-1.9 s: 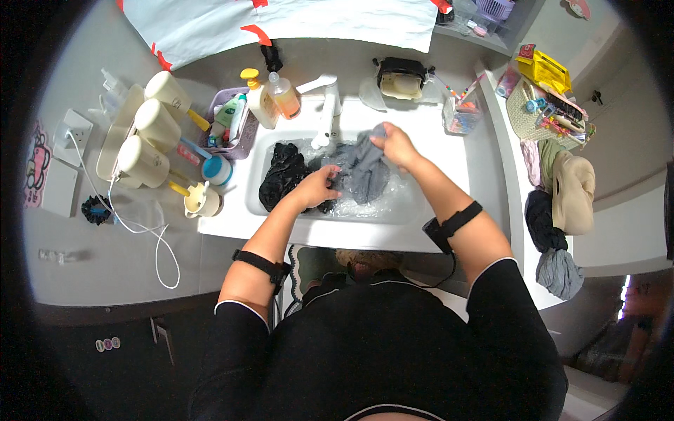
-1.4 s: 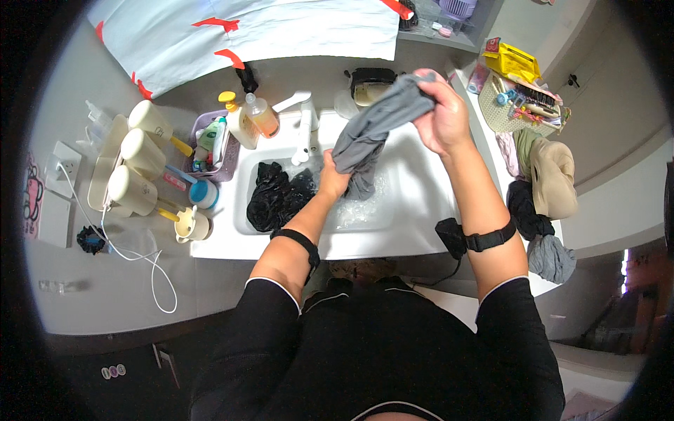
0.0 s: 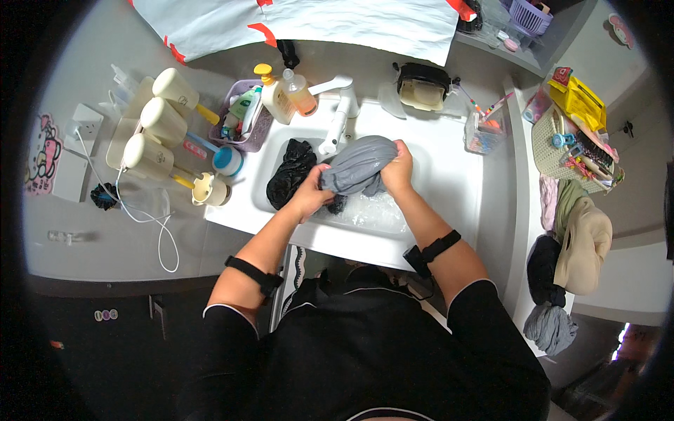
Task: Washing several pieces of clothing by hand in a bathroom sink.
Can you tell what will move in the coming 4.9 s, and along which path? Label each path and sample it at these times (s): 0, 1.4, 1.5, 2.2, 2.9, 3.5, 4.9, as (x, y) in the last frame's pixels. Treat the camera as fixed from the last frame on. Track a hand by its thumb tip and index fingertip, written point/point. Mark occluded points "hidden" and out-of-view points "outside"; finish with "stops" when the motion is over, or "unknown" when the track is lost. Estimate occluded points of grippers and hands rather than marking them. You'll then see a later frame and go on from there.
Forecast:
gray garment: (358, 166) (344, 181) (347, 182) (364, 184) (387, 174) (398, 183) (365, 189)
left hand: (331, 189)/(332, 166) (331, 166)/(348, 163) (332, 166)/(349, 163) (354, 165)/(365, 165) (380, 158)/(371, 149) (392, 178)/(392, 165) (384, 222)/(386, 218)
right hand: (376, 151)/(384, 145) (337, 194)/(353, 174) (340, 190)/(358, 174) (374, 167)/(379, 172) (392, 148)/(380, 154) (371, 172)/(369, 173) (359, 179)/(363, 174)

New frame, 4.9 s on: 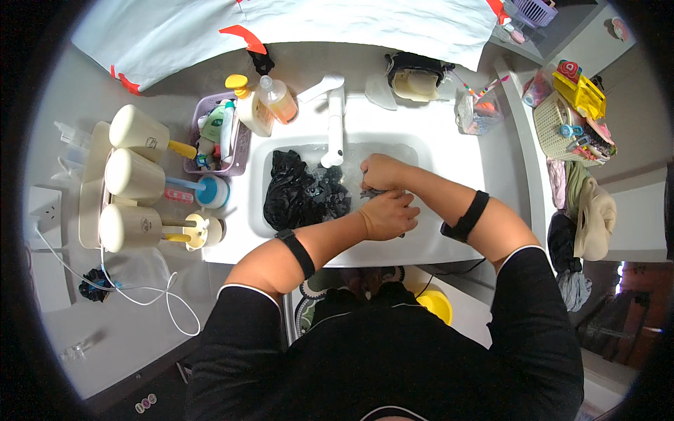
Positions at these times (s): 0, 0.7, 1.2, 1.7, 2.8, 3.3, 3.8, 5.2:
gray garment: (375, 194) (415, 198) (472, 174) (475, 182) stops
black garment: (301, 193) (301, 193) (301, 193) (298, 192) (303, 195) (340, 203) (338, 199) (352, 197)
left hand: (402, 224)/(404, 220) (404, 184)/(405, 174) (419, 200)/(424, 183) (347, 208)/(345, 192) (283, 208)/(267, 194) (325, 234)/(325, 220) (314, 220)/(306, 204) (324, 211)/(323, 197)
right hand: (368, 185)/(368, 178) (422, 190)/(420, 183) (461, 214)/(466, 191) (399, 194)/(398, 177) (311, 224)/(307, 224) (388, 195)/(390, 197) (353, 207)/(348, 186) (394, 192)/(393, 187)

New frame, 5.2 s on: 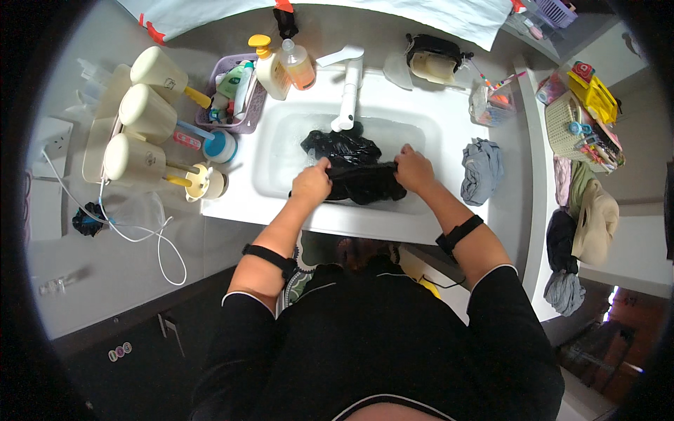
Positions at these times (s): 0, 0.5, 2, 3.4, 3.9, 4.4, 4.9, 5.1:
black garment: (356, 168) (354, 118) (335, 135) (341, 161) (342, 162) (326, 161) (313, 157) (329, 156)
left hand: (326, 178)/(328, 164) (292, 98)/(297, 80) (339, 124)/(333, 108) (334, 161)/(326, 167) (347, 155)/(321, 152) (340, 143)/(346, 153) (327, 146)/(340, 146) (327, 145)/(332, 148)
right hand: (398, 168)/(398, 164) (412, 80)/(416, 64) (364, 136)/(376, 109) unknown

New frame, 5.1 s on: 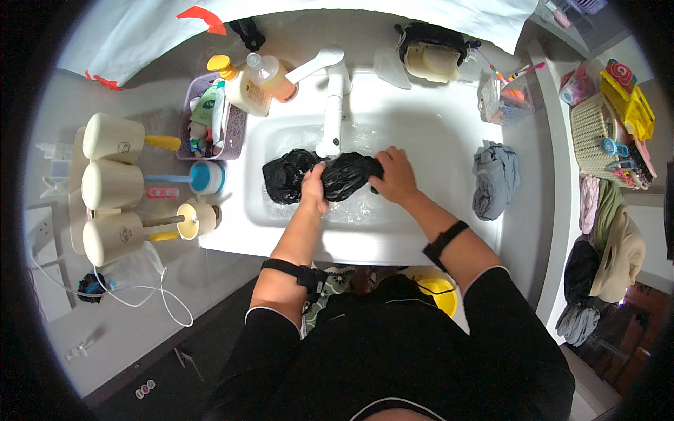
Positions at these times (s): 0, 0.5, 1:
left hand: (321, 159)/(327, 161) (339, 191)/(323, 168) (329, 150)/(349, 149)
right hand: (372, 179)/(376, 157) (380, 205)/(367, 169) (343, 196)/(343, 180)

